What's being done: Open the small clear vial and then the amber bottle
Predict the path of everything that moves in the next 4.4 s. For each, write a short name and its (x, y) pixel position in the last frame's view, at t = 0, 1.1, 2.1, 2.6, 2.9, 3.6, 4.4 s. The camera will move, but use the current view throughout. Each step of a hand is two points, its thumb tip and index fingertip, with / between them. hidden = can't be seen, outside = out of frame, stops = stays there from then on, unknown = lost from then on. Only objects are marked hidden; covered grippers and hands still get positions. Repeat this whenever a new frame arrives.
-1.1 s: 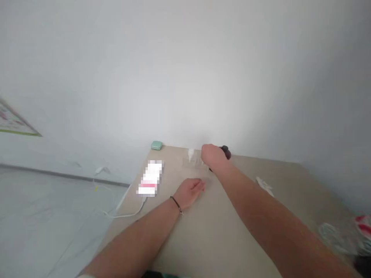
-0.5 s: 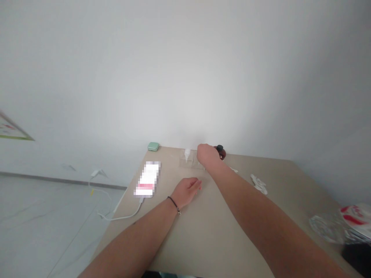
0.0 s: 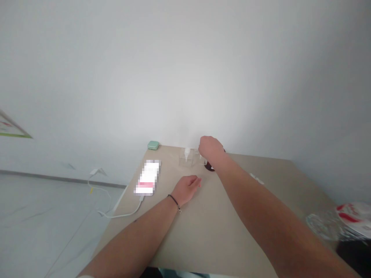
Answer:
small clear square vial: (199, 158) (205, 183) (205, 183) (206, 187) (205, 188) (206, 190) (206, 191)
white vial cap with stem: hidden (209, 177) (209, 178) (210, 182) stops
left hand: (200, 178)/(199, 188) (205, 192)/(195, 173) (209, 196)/(202, 170) (210, 201)/(204, 174) (209, 201)/(205, 175) (209, 201)/(209, 181) (209, 201)/(212, 179)
right hand: (203, 145)/(202, 145) (210, 179)/(211, 174) (208, 182)/(210, 180) (209, 186)/(208, 184) (210, 187)/(208, 184) stops

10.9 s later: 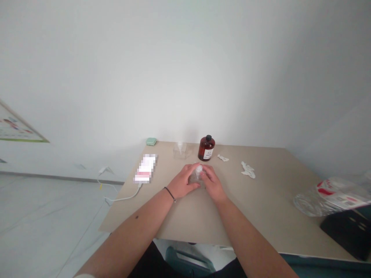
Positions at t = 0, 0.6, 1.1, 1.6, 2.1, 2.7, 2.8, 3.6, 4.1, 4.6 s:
white vial cap with stem: (199, 168) (200, 168) (199, 169) (199, 168) (199, 168) (200, 169) (200, 169) (200, 168) (204, 161) (228, 162)
left hand: (199, 185)/(200, 164) (198, 185)/(199, 164) (198, 185)/(199, 163) (199, 185)/(199, 163) (199, 186)/(200, 163) (199, 186)/(200, 163) (199, 186)/(200, 163) (199, 186)/(195, 160) stops
right hand: (200, 172)/(198, 166) (201, 172)/(198, 166) (199, 173)/(198, 167) (201, 172)/(198, 167) (200, 172)/(200, 162) (202, 171)/(202, 162) (200, 172)/(201, 162) (197, 172)/(199, 166) (201, 163)/(201, 162) (224, 164)/(225, 158)

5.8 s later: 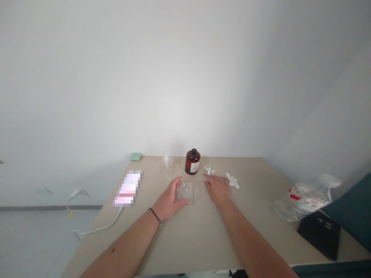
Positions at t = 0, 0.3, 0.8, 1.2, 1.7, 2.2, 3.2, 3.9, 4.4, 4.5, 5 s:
small clear square vial: (185, 192) (186, 192) (185, 192) (186, 192) (185, 193) (185, 192) (183, 182) (182, 178) stops
amber bottle with black cap: (192, 162) (192, 162) (192, 162) (192, 162) (192, 162) (192, 162) (203, 215) (187, 200) (185, 197) stops
left hand: (186, 202)/(181, 178) (185, 202)/(181, 178) (186, 202)/(181, 179) (186, 202)/(180, 178) (186, 202)/(180, 177) (187, 202)/(179, 176) (185, 191)/(176, 169) (171, 186)/(169, 171) (193, 216)/(184, 185) stops
right hand: (207, 182)/(205, 175) (207, 182)/(205, 175) (207, 182)/(205, 173) (206, 182)/(206, 171) (207, 180)/(207, 170) (188, 160)/(200, 148) (198, 221)/(212, 188) (182, 206)/(194, 179) (184, 190)/(188, 184) stops

